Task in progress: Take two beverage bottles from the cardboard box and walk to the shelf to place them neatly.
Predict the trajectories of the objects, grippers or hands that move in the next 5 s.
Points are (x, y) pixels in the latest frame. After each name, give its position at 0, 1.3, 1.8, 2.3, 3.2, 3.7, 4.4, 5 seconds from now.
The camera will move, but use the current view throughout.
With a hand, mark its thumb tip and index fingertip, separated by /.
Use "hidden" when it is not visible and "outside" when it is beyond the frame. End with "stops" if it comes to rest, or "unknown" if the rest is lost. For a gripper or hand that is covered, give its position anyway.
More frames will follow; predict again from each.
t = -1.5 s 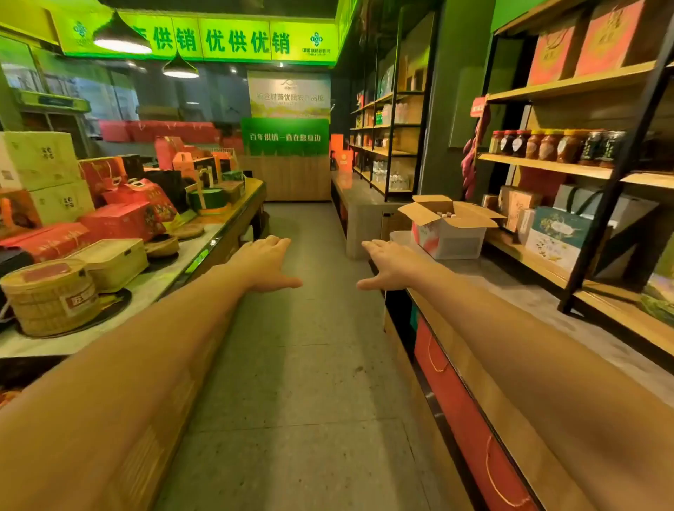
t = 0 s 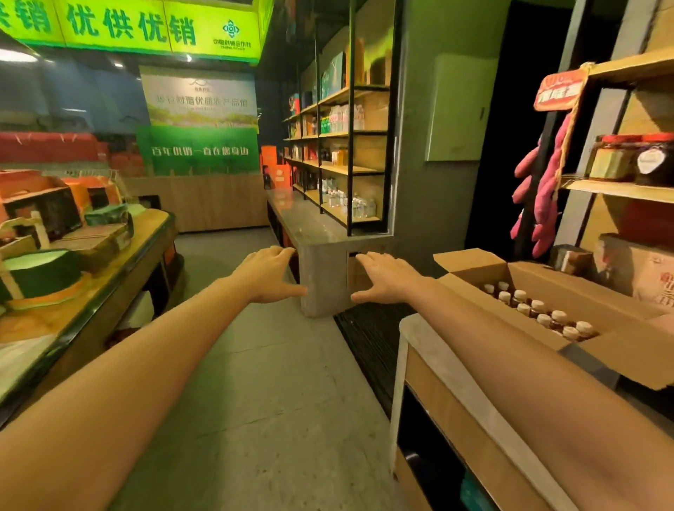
Nescafe coffee bottle: hidden (517, 300) (517, 300) (518, 306) (518, 299) (509, 230) (393, 180) (286, 171)
Nescafe coffee bottle: hidden (535, 313) (535, 313) (535, 319) (533, 314) (531, 233) (414, 177) (307, 173)
left hand: (311, 284)/(296, 242) (518, 278)/(521, 269) (524, 294)/(524, 296) (519, 310)/(523, 309) (522, 304)/(527, 302) (521, 225)/(525, 222) (394, 165)/(395, 168) (289, 159)/(289, 160)
right hand: (349, 292)/(355, 250) (529, 287)/(551, 284) (530, 302)/(547, 308) (521, 315)/(538, 321) (523, 310)/(537, 314) (528, 224)/(537, 224) (404, 165)/(406, 168) (298, 159)/(304, 163)

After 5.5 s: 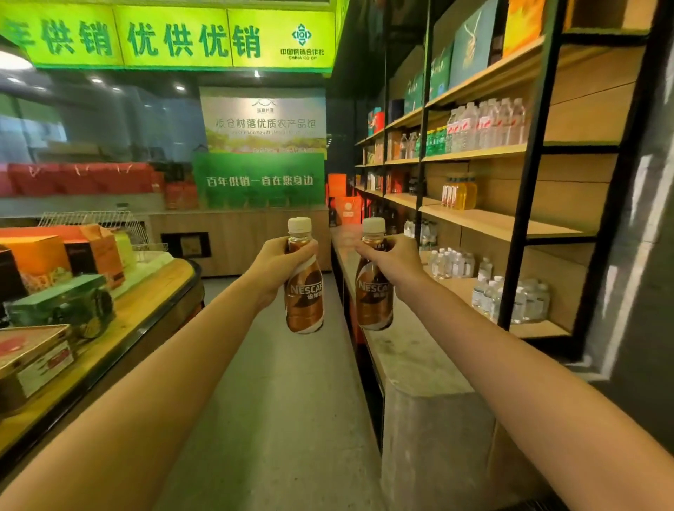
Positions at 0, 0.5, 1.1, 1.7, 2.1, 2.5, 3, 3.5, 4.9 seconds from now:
Nescafe coffee bottle: (303, 277) (304, 230) (316, 208) (372, 195) (409, 193) (427, 191) (443, 191) (450, 193) (476, 196)
Nescafe coffee bottle: (374, 276) (341, 232) (342, 213) (394, 198) (421, 196) (431, 192) (448, 191) (457, 193) (478, 195)
left hand: (316, 243)/(317, 247) (310, 208)/(311, 211) (322, 195)/(323, 196) (379, 186)/(381, 187) (418, 185)/(423, 187) (440, 185)/(444, 187) (457, 185)/(462, 187) (463, 189)/(470, 190) (480, 210)/(484, 210)
right hand: (350, 241)/(362, 241) (326, 210)/(332, 209) (335, 197)/(340, 199) (390, 188)/(395, 190) (425, 188)/(430, 190) (444, 187)/(449, 189) (462, 186)/(468, 188) (470, 189)/(478, 190) (482, 210)/(490, 215)

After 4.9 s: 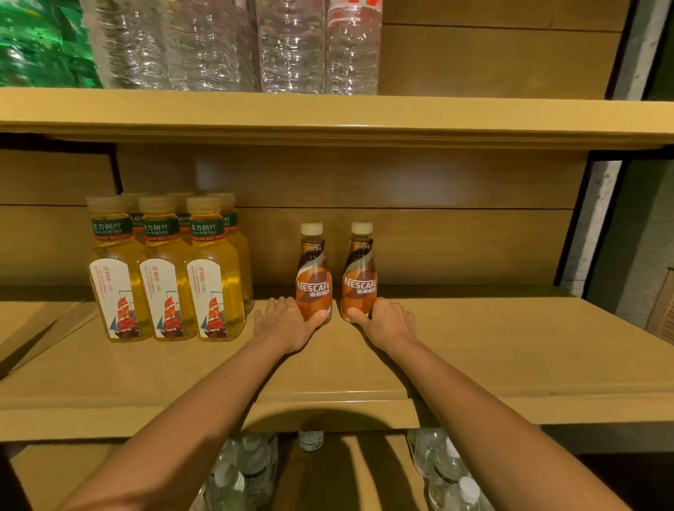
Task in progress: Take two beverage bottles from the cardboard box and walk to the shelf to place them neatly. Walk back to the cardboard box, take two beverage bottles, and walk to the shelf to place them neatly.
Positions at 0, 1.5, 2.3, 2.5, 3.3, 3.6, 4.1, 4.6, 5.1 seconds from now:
Nescafe coffee bottle: (313, 274) (328, 312) hidden hidden hidden hidden hidden hidden hidden
Nescafe coffee bottle: (359, 274) (377, 311) hidden hidden hidden hidden hidden hidden hidden
left hand: (325, 311)/(296, 299) outside unknown
right hand: (347, 310)/(368, 314) outside unknown

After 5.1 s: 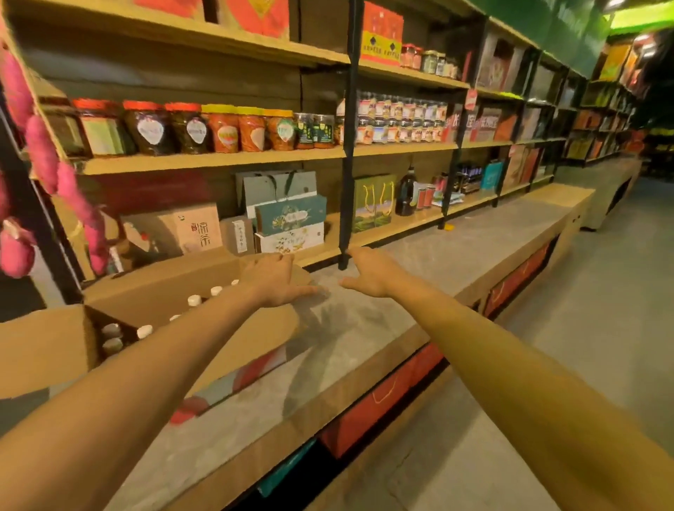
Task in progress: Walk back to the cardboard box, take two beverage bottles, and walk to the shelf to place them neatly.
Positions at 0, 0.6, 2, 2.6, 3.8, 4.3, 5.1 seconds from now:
Nescafe coffee bottle: (196, 305) (196, 305) (196, 305) (196, 309) (16, 215) hidden hidden
Nescafe coffee bottle: (217, 294) (217, 294) (217, 294) (216, 302) (64, 203) hidden hidden
left hand: (319, 284)/(294, 254) (219, 290)/(186, 275) (203, 312)/(194, 308) (204, 314)/(190, 313) (6, 190)/outside unknown
right hand: (337, 279)/(349, 251) (231, 289)/(231, 272) (210, 307)/(210, 301) (213, 312)/(211, 305) (31, 188)/(21, 183) unknown

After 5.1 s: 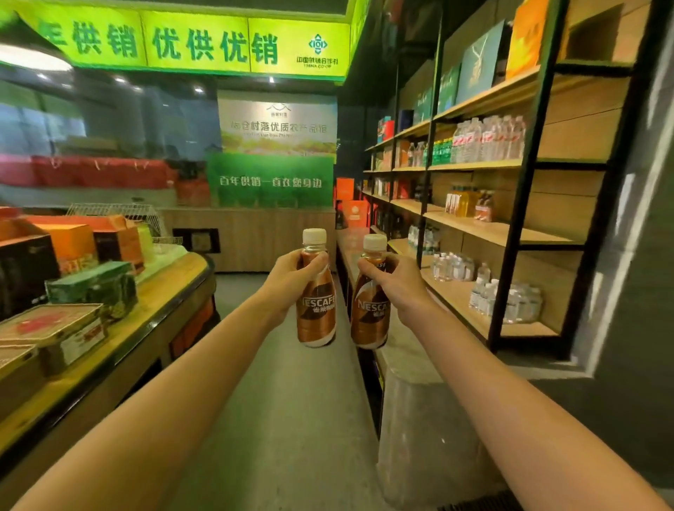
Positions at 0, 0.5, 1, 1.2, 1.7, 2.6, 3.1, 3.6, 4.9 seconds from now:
Nescafe coffee bottle: (315, 290) (305, 235) (316, 217) (331, 217) (381, 206) (436, 203) (457, 204) (463, 205) (481, 209)
Nescafe coffee bottle: (371, 293) (334, 236) (336, 218) (351, 218) (395, 207) (444, 206) (463, 206) (469, 207) (487, 210)
left hand: (326, 250)/(326, 252) (311, 216)/(312, 217) (321, 204)/(324, 206) (337, 204)/(339, 206) (385, 196)/(387, 198) (440, 194)/(445, 195) (460, 195)/(466, 196) (464, 198)/(470, 198) (474, 217)/(479, 218)
right hand: (355, 256)/(360, 254) (326, 219)/(330, 218) (333, 205)/(337, 207) (349, 206)/(353, 207) (392, 197)/(397, 200) (445, 196)/(450, 197) (464, 197)/(469, 199) (466, 201)/(480, 202) (474, 217)/(488, 222)

